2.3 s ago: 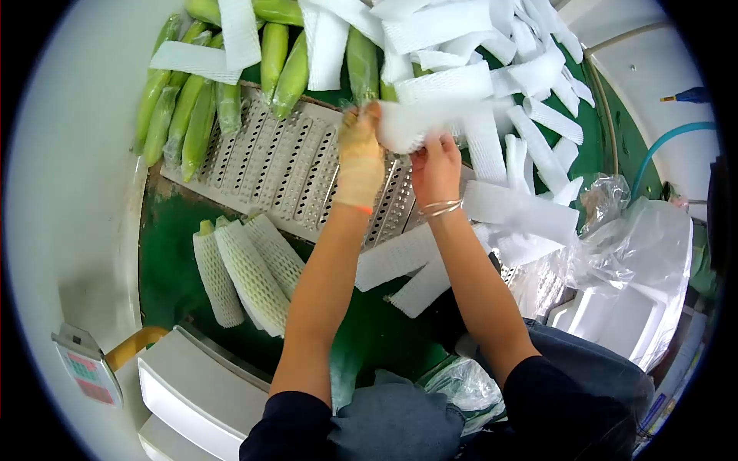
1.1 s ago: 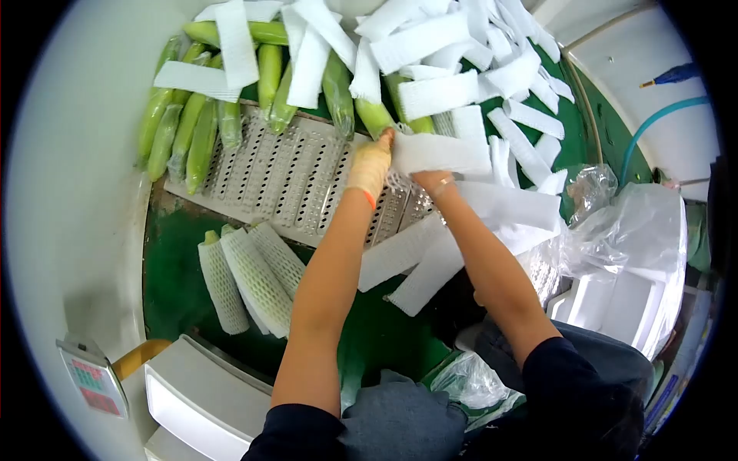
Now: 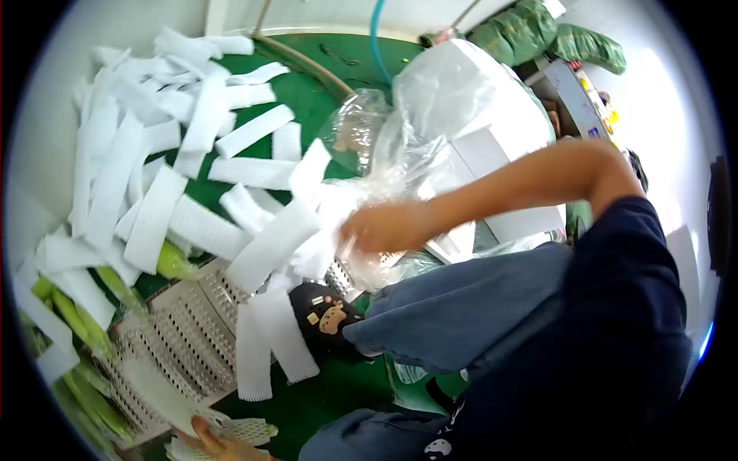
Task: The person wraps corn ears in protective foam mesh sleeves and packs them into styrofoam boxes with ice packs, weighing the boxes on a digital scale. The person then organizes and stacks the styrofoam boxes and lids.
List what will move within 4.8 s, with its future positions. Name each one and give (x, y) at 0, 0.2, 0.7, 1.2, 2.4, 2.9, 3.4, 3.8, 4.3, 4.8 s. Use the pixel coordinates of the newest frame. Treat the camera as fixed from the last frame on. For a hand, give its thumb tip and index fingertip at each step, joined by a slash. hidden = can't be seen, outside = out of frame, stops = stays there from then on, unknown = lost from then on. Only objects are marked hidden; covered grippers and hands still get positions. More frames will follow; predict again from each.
white foam mesh sleeve: (167, 398) (175, 401) (173, 415) (197, 430) hidden hidden hidden hidden hidden hidden
green corn ear: (167, 398) (175, 401) (173, 415) (197, 430) hidden hidden hidden hidden hidden hidden
corn ear in foam mesh: (240, 432) (240, 432) (240, 432) (240, 432) (240, 432) (240, 432) (240, 432) (224, 426) outside outside
corn ear in foam mesh: outside outside outside outside outside outside outside (233, 450) hidden outside
corn ear in foam mesh: hidden hidden hidden hidden hidden (196, 206) (227, 198) (213, 404) outside outside
left hand: (201, 418)/(187, 416) (201, 402)/(179, 411) outside outside outside outside (216, 460)/(215, 457) (220, 450)/(213, 437) unknown
right hand: (367, 258)/(351, 253) (533, 151)/(532, 153) (216, 362)/(199, 345) (209, 436)/(193, 416) (196, 458)/(183, 449) (165, 209)/(162, 181) (195, 207)/(196, 222) (219, 425)/(203, 416) unknown

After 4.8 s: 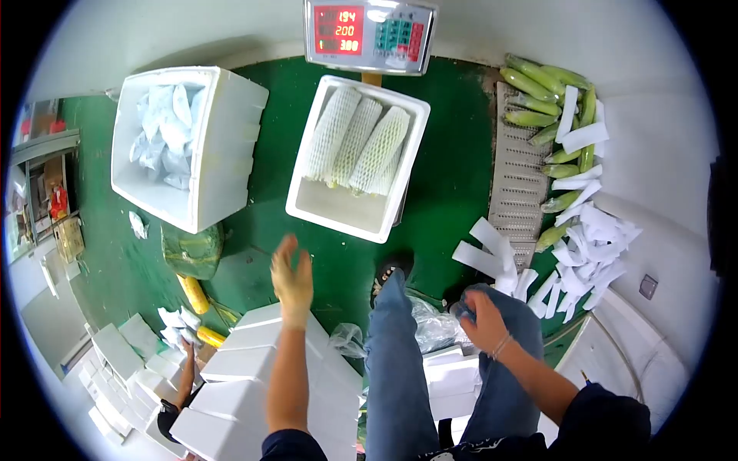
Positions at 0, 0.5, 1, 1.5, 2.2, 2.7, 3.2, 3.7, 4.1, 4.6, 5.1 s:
corn ear in foam mesh: (331, 134) (331, 134) (341, 126) (332, 124) (330, 129) (329, 133) (333, 128) (292, 125) (529, 138) (534, 151) (534, 151)
white foam mesh sleeve: hidden hidden hidden hidden (528, 196) (505, 235) (554, 213) (521, 196) (565, 208) (541, 259) (539, 245)
left hand: (305, 254)/(292, 240) (306, 250)/(292, 230) (355, 145)/(326, 124) (349, 142)/(321, 120) (412, 101)/(403, 85) (360, 167)/(340, 143) (344, 157)/(327, 141) (306, 134)/(284, 113) (536, 158)/(537, 135) (564, 237)/(562, 236) (556, 240)/(548, 241)
right hand: (464, 317)/(469, 295) (449, 368)/(453, 357) (503, 315)/(499, 309) (497, 226)/(497, 213) (554, 187)/(553, 185) (519, 231)/(523, 231) (566, 222)/(566, 219) (546, 186)/(545, 181) (590, 221)/(591, 217) (556, 247)/(556, 245) (567, 251)/(560, 250)

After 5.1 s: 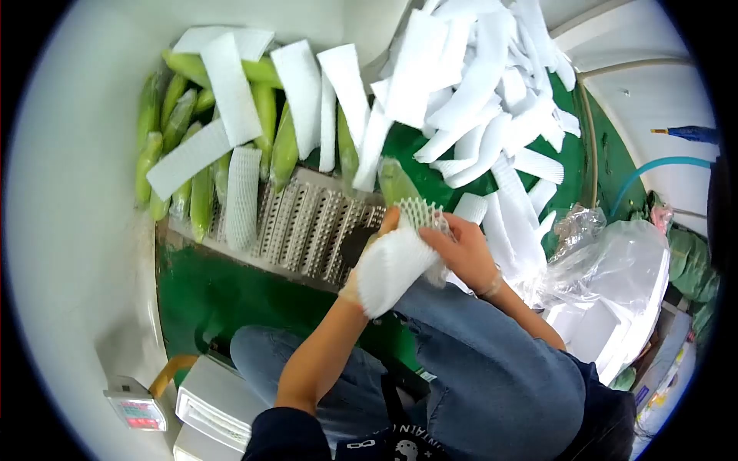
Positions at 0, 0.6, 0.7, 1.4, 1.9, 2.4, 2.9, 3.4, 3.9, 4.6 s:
white foam mesh sleeve: (398, 259) (413, 197) (392, 189) (172, 391) (217, 437) (225, 434) stops
green corn ear: (404, 196) (375, 185) (384, 187) (171, 395) (217, 438) (225, 434) stops
white ice pack: hidden hidden hidden hidden hidden hidden hidden hidden (247, 437) (299, 402)
left hand: (403, 217)/(408, 217) (343, 184)/(335, 186) (336, 173)/(333, 170) (210, 423)/(166, 408) (227, 443)/(209, 444) outside outside outside outside outside
right hand: (428, 220)/(425, 222) (373, 152)/(371, 159) (370, 156)/(370, 163) (274, 356)/(271, 354) (257, 328)/(260, 328) outside (281, 453)/(278, 444) outside outside outside/(260, 460)

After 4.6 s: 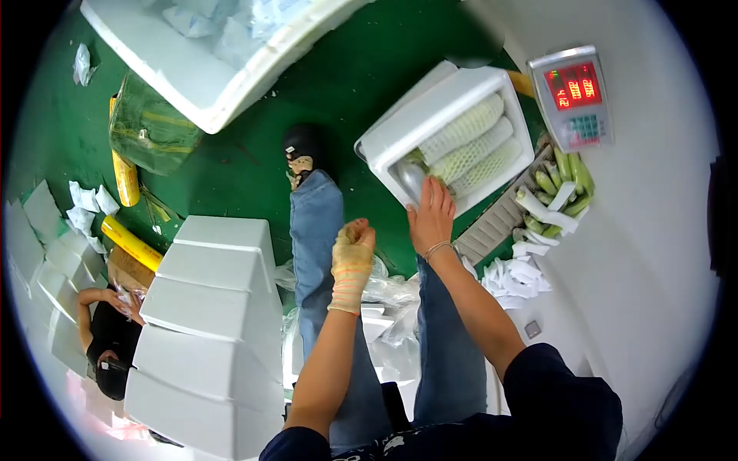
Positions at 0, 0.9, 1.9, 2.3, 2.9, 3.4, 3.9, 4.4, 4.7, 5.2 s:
white styrofoam box: (447, 144) (411, 403) (190, 444) (190, 444) (190, 444) (190, 444) (190, 444) hidden hidden hidden
white ice pack: (413, 182) outside outside outside hidden hidden hidden hidden hidden hidden
left hand: (373, 227)/(367, 220) outside outside outside (522, 408)/(520, 402) (452, 414)/(451, 409) (431, 375)/(431, 372) (400, 346)/(398, 340) (370, 310)/(368, 308) (369, 330)/(365, 326)
right hand: (417, 208)/(434, 181) (536, 407)/(548, 396) outside/(137, 450) (547, 342)/(541, 345) (361, 414)/(356, 413) (354, 392)/(345, 386) (331, 388)/(326, 384) (344, 386)/(340, 387) (341, 378)/(335, 381) (349, 380)/(346, 381)

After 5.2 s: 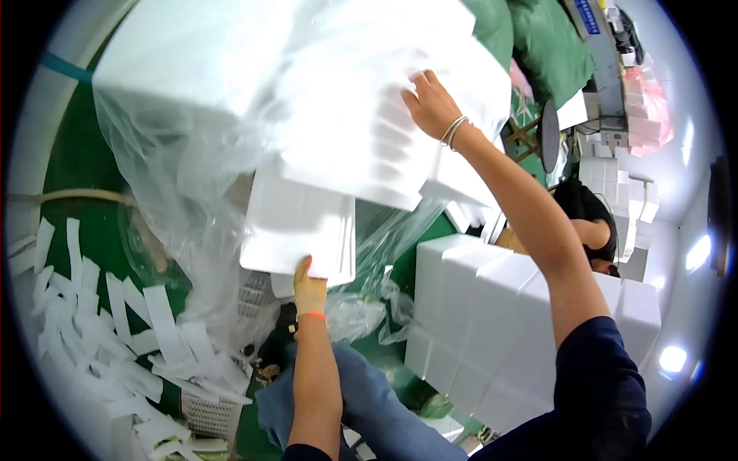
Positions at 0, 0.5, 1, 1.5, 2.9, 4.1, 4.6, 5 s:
stack of styrofoam lids: (352, 156) (352, 156) (359, 146) (364, 163) (298, 198) (571, 200) (511, 189) (509, 190)
large clear plastic bag: (219, 127) (249, 107) (259, 86) (364, 54) stops
left hand: (308, 258)/(310, 248) (312, 266)/(316, 276) (413, 69)/(418, 45) (399, 107)/(403, 77) (287, 267)/(265, 251) (648, 238)/(652, 221) (540, 232)/(537, 231) (470, 99)/(456, 52)
right hand: (405, 91)/(410, 78) (417, 70)/(424, 65) (417, 35)/(424, 44) (404, 42)/(419, 37) (323, 131)/(354, 114) (558, 287)/(550, 283) (471, 244)/(467, 242) (501, 159)/(506, 143)

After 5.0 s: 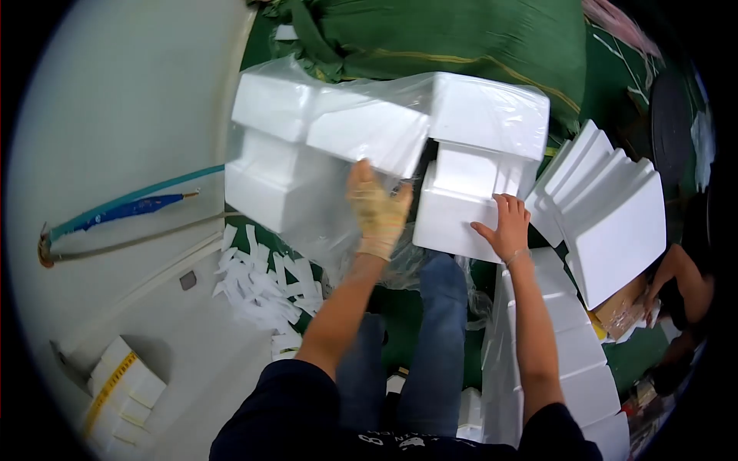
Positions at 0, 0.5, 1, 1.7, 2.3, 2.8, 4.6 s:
large clear plastic bag: (340, 161) (266, 250) (213, 318) (222, 334) stops
white styrofoam box: (461, 213) (420, 250) (297, 391) (281, 395) (278, 389) (275, 386) (267, 331)
white styrofoam box: (489, 118) (477, 142) (298, 320) (281, 311) (309, 294) stops
left hand: (405, 186)/(368, 160) (277, 271)/(282, 278) (189, 338)/(186, 333) (265, 381)/(266, 375) (273, 404)/(272, 407) (276, 397)/(274, 400) (296, 357)/(293, 356)
right hand: (479, 221)/(500, 197) (412, 264)/(438, 241) (286, 402)/(296, 394) (270, 373)/(259, 364) (279, 309)/(262, 295) (274, 386)/(260, 371) (599, 290)/(577, 276)

